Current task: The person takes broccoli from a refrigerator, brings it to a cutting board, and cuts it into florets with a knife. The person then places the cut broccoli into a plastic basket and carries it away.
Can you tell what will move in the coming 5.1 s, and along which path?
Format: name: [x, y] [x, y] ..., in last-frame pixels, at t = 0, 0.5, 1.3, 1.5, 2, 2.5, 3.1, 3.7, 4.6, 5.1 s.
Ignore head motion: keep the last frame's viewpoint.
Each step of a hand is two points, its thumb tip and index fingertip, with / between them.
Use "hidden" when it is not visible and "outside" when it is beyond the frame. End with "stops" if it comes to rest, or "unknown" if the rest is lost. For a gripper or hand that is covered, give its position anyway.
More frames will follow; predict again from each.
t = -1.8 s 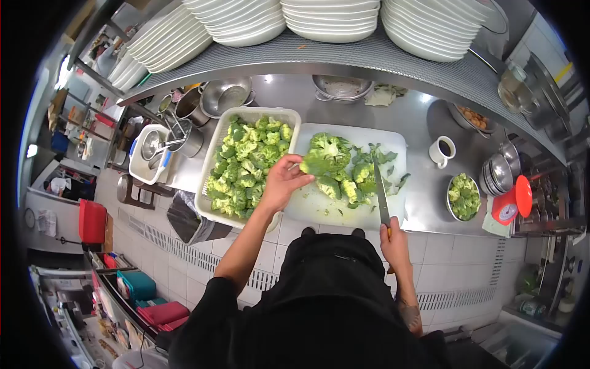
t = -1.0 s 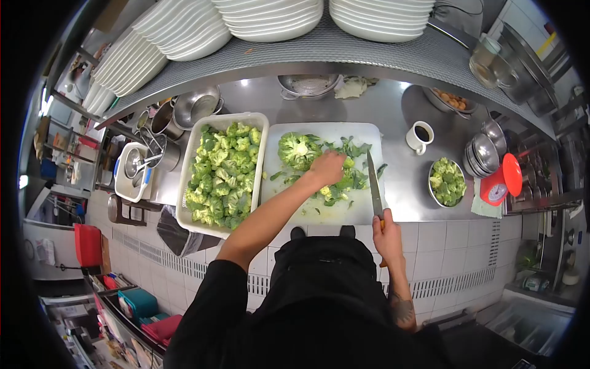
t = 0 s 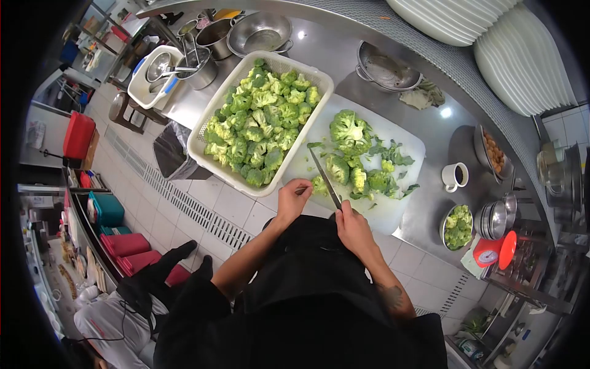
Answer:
kitchen knife with orange handle: [329, 187] [324, 192] [404, 210] [398, 210] [408, 214] [411, 210] [411, 216] [412, 216] [406, 218] [410, 216]
small broccoli floret: [358, 179] [358, 179] [358, 179] [358, 179] [373, 188] [307, 88] hidden hidden hidden hidden
dark green broccoli floret: [378, 181] [378, 181] [378, 181] [378, 181] [378, 181] [378, 181] [378, 181] [378, 181] [388, 184] [370, 154]
left hand: [310, 188]/[309, 183] [312, 187]/[310, 184] [355, 177]/[366, 163] [362, 184]/[372, 171] [367, 200]/[377, 182] [321, 102]/[310, 83] [389, 173]/[397, 166] [355, 164]/[360, 162] [378, 189]/[393, 173] [370, 165]/[363, 147]
right hand: [338, 212]/[344, 210] [338, 221]/[344, 221] [398, 235]/[401, 238] [392, 240]/[395, 242] [400, 239]/[401, 242] [402, 238]/[405, 241] [402, 242]/[404, 245] stops

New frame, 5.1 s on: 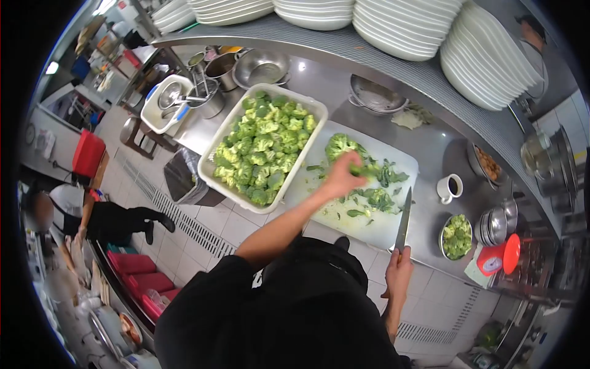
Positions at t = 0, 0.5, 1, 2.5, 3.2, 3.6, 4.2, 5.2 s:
kitchen knife with orange handle: [404, 226] [395, 217] [399, 232] [375, 207] [378, 220] [376, 219] [354, 223] [343, 215]
broccoli wedge: [334, 187] [334, 187] [334, 187] [334, 187] [334, 187] [344, 196] [333, 201] [325, 199]
left hand: [361, 181]/[354, 165] [269, 143]/[263, 125] [374, 171]/[377, 167] [368, 205]/[371, 195] [317, 186]/[328, 172] [347, 202]/[347, 182] [327, 206]/[323, 203] [319, 206]/[314, 200]
right hand: [397, 251]/[400, 256] [392, 241]/[395, 244] [392, 256]/[395, 259] [376, 232]/[379, 229] [378, 247]/[382, 247] [376, 247]/[381, 249] [360, 248]/[365, 250] [351, 238]/[355, 238]

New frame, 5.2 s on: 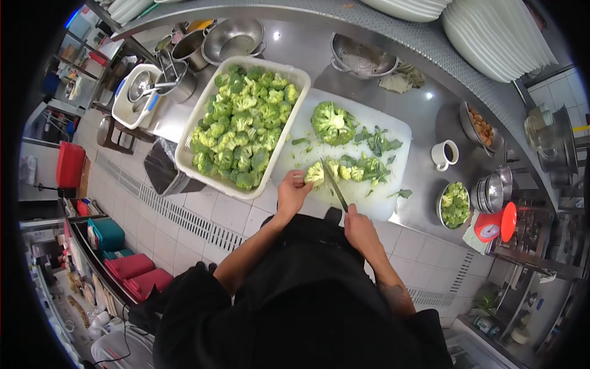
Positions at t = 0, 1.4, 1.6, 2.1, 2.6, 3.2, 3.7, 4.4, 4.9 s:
kitchen knife with orange handle: [336, 190] [331, 199] [330, 196] [333, 202] [326, 195] [345, 189] [360, 189] [397, 193] [390, 203]
left hand: [310, 182]/[304, 176] [307, 180]/[302, 172] [307, 181]/[300, 175] [309, 183]/[301, 179] [306, 186]/[299, 184] [304, 177]/[296, 171] [328, 182]/[323, 164] [320, 170]/[314, 142] [347, 181]/[358, 170]
right hand: [347, 215]/[352, 214] [344, 226]/[350, 226] [341, 223]/[347, 222] [347, 232]/[352, 234] [340, 224]/[346, 222] [352, 221]/[357, 220] [363, 221]/[367, 222] [389, 222]/[392, 223] [385, 229]/[387, 230]

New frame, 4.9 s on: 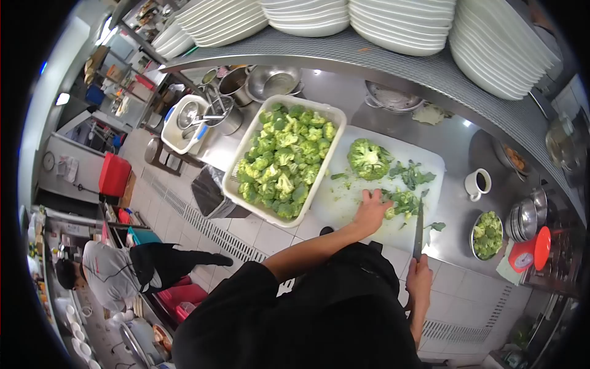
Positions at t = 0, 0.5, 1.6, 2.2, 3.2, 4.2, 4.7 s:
kitchen knife with orange handle: [419, 235] [424, 230] [421, 213] [407, 199] [407, 199] [407, 199] [402, 184]
left hand: [381, 214]/[391, 204] [378, 218]/[391, 209] [282, 272]/[280, 269] [259, 306]/[258, 303] [321, 316]/[322, 314] [308, 270]/[306, 264] [375, 158]/[363, 134]
right hand: [414, 260]/[417, 262] [420, 259]/[423, 261] [422, 227]/[427, 220] [351, 275]/[351, 272] [325, 286]/[324, 280] [366, 204]/[373, 197] [408, 217]/[415, 198]

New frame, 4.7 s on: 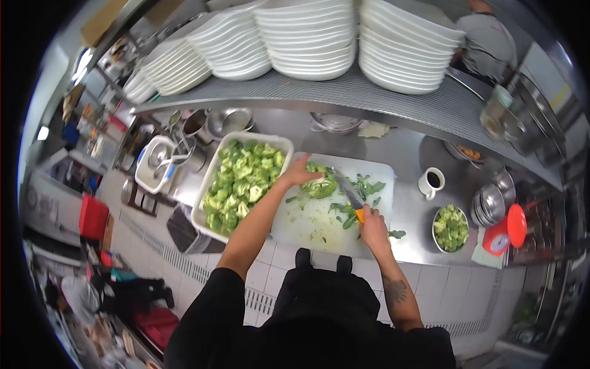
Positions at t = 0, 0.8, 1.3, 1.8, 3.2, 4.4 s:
kitchen knife with orange handle: [352, 196] [340, 220] [328, 224] [332, 217] [349, 217] [338, 214]
large broccoli head: [319, 182] [317, 191] [317, 191] [315, 186] [323, 181] [311, 193]
left hand: [321, 177]/[309, 158] [315, 194]/[303, 175] [314, 197]/[303, 178] [314, 184]/[301, 170] [324, 186]/[309, 167] [315, 200]/[297, 178]
right hand: [362, 226]/[366, 208] [343, 247]/[350, 231] [333, 249]/[337, 226] [335, 246]/[340, 220] [348, 247]/[357, 223] [342, 242]/[349, 218]

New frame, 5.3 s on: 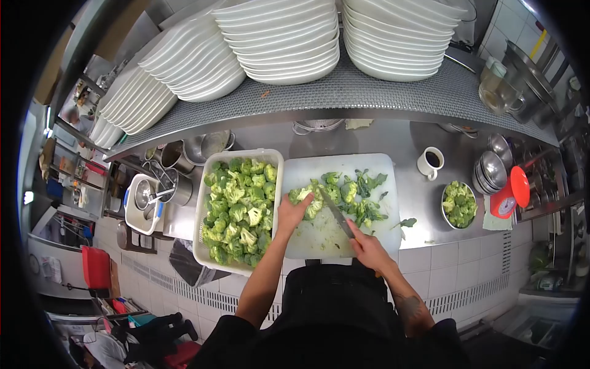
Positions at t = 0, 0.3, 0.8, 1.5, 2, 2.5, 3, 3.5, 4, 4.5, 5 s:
kitchen knife with orange handle: [338, 217] [352, 213] [349, 236] [343, 230] [345, 216] [343, 237] [341, 224] [349, 221] [339, 236] [342, 234] [335, 217]
large broccoli head: [306, 199] [305, 197] [312, 210] [310, 207] stops
left hand: [313, 196]/[291, 193] [315, 209]/[294, 189] [308, 224]/[311, 193] [311, 213]/[299, 205] [315, 214]/[308, 204] [317, 216]/[311, 205] [312, 213]/[306, 203] [311, 213]/[305, 203] [312, 211]/[305, 205] [314, 208]/[302, 202] [312, 214]/[306, 199]
right hand: [352, 243]/[350, 218] [364, 243]/[364, 218] [363, 259]/[360, 236] [360, 261]/[358, 236] [357, 254]/[356, 230] [360, 261]/[355, 238] [355, 254]/[355, 230] [359, 253]/[360, 228] [350, 262]/[348, 238] [358, 264]/[356, 238] [353, 254]/[350, 230]

